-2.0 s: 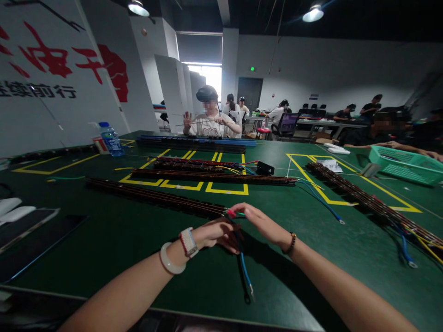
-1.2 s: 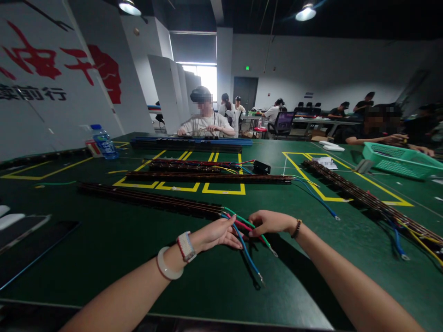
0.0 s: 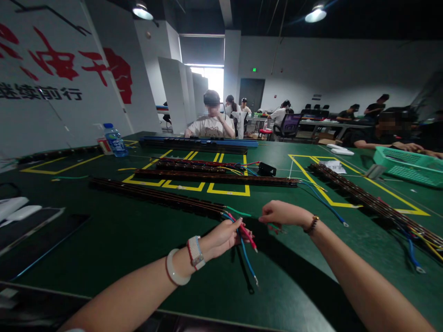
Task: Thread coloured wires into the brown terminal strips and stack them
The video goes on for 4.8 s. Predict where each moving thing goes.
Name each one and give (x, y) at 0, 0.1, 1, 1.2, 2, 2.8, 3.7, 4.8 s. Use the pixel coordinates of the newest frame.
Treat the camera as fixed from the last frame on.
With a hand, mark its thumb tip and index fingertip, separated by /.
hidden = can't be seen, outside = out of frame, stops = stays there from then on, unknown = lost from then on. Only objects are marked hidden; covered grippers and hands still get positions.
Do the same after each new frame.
left hand: (243, 220)/(245, 227) (242, 220)/(245, 228) (239, 219)/(249, 223) (242, 224)/(248, 228) (243, 223)/(242, 225) (240, 216)/(234, 233) (240, 219)/(242, 230) (242, 217)/(246, 224)
right hand: (258, 221)/(267, 227) (260, 212)/(268, 217) (247, 227)/(241, 224) (244, 208)/(242, 212) (248, 206)/(246, 202) (251, 202)/(246, 201) (253, 234)/(255, 229) (252, 232)/(250, 233)

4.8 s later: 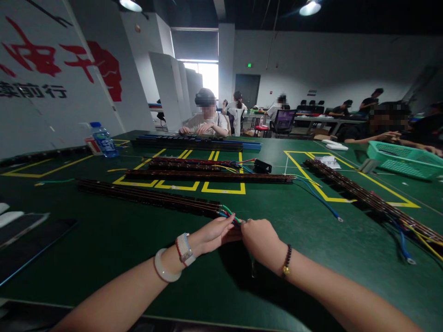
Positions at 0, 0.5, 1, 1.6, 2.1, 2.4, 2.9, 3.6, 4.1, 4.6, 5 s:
left hand: (237, 216)/(241, 224) (236, 218)/(238, 223) (238, 217)/(239, 227) (237, 220)/(240, 225) (236, 220)/(238, 226) (237, 220)/(240, 225) (235, 219)/(243, 221) (233, 218)/(237, 220) (231, 221)/(226, 232) (235, 217)/(228, 239) (236, 231)/(232, 238)
right hand: (247, 231)/(245, 233) (250, 230)/(242, 230) (256, 257)/(244, 259) (258, 189)/(256, 194) (261, 198)/(266, 206) (270, 206)/(262, 197) (238, 210)/(236, 211) (229, 210)/(230, 205) (256, 213)/(253, 213) (256, 205)/(254, 207) (239, 190)/(224, 205)

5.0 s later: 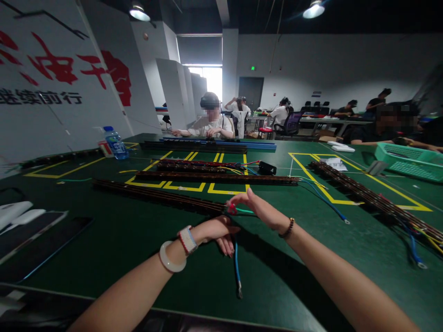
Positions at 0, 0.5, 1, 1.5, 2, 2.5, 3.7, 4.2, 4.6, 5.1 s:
left hand: (242, 231)/(238, 238) (243, 230)/(239, 237) (243, 216)/(250, 232) (246, 221)/(248, 228) (244, 220)/(245, 223) (246, 220)/(248, 225) (245, 222)/(246, 227) (244, 222)/(245, 227) (245, 222)/(247, 225) (244, 222)/(250, 223)
right hand: (246, 191)/(231, 205) (258, 225)/(250, 206) (256, 229)/(259, 231) (246, 236)/(245, 236) (248, 236)/(246, 235) (259, 242)/(253, 247) (261, 213)/(260, 217) (250, 196)/(243, 192) (255, 219)/(244, 208) (249, 215)/(244, 216)

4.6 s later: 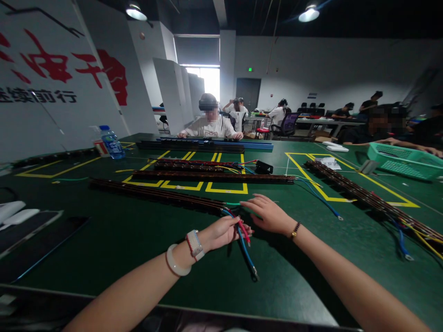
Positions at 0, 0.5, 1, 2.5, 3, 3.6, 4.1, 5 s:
left hand: (242, 220)/(244, 223) (241, 220)/(246, 221) (240, 221)/(244, 223) (240, 216)/(235, 229) (240, 217)/(235, 229) (239, 213)/(239, 224) (241, 214)/(240, 222) (240, 213)/(242, 217)
right hand: (252, 217)/(241, 206) (246, 213)/(241, 214) (219, 193)/(220, 196) (261, 198)/(254, 196) (246, 206)/(240, 203) (254, 226)/(253, 217) (241, 230)/(250, 228) (248, 228)/(243, 222)

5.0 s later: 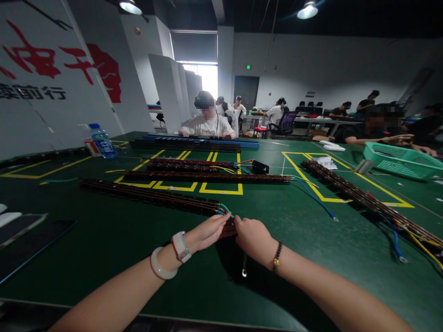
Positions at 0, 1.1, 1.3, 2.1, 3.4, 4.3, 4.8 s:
left hand: (233, 215)/(236, 219) (233, 216)/(235, 222) (232, 216)/(236, 219) (232, 217)/(233, 222) (232, 220)/(234, 218) (229, 210)/(224, 226) (209, 196)/(209, 190)
right hand: (241, 230)/(237, 224) (242, 244)/(236, 246) (243, 213)/(239, 214) (250, 211)/(254, 222) (224, 196)/(224, 197) (241, 226)/(238, 225) (219, 226)/(223, 202)

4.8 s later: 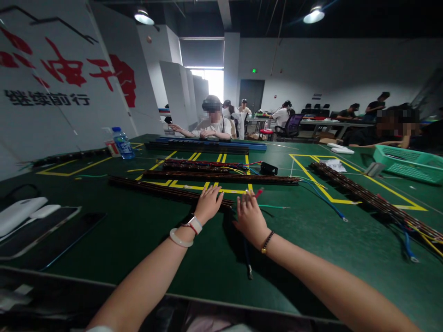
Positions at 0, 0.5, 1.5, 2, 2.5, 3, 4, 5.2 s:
brown terminal strip with green, red and blue wires: (171, 192) (170, 194) (204, 185) stops
brown terminal strip with yellow and blue wires: (352, 190) (352, 190) (352, 190) (352, 190) (355, 190) (351, 187) (315, 149) (177, 203)
left hand: (222, 194)/(222, 188) (223, 194)/(221, 191) (222, 197)/(215, 185) (212, 191)/(201, 180) (210, 192)/(197, 183) (210, 192)/(198, 183) (233, 205)/(239, 195) (252, 248)/(253, 248)
right hand: (232, 222)/(236, 199) (241, 215)/(245, 205) (274, 193)/(278, 192) (302, 193)/(304, 184) (383, 219)/(400, 218) (367, 209)/(385, 213) (339, 162)/(354, 149) (234, 220)/(237, 216)

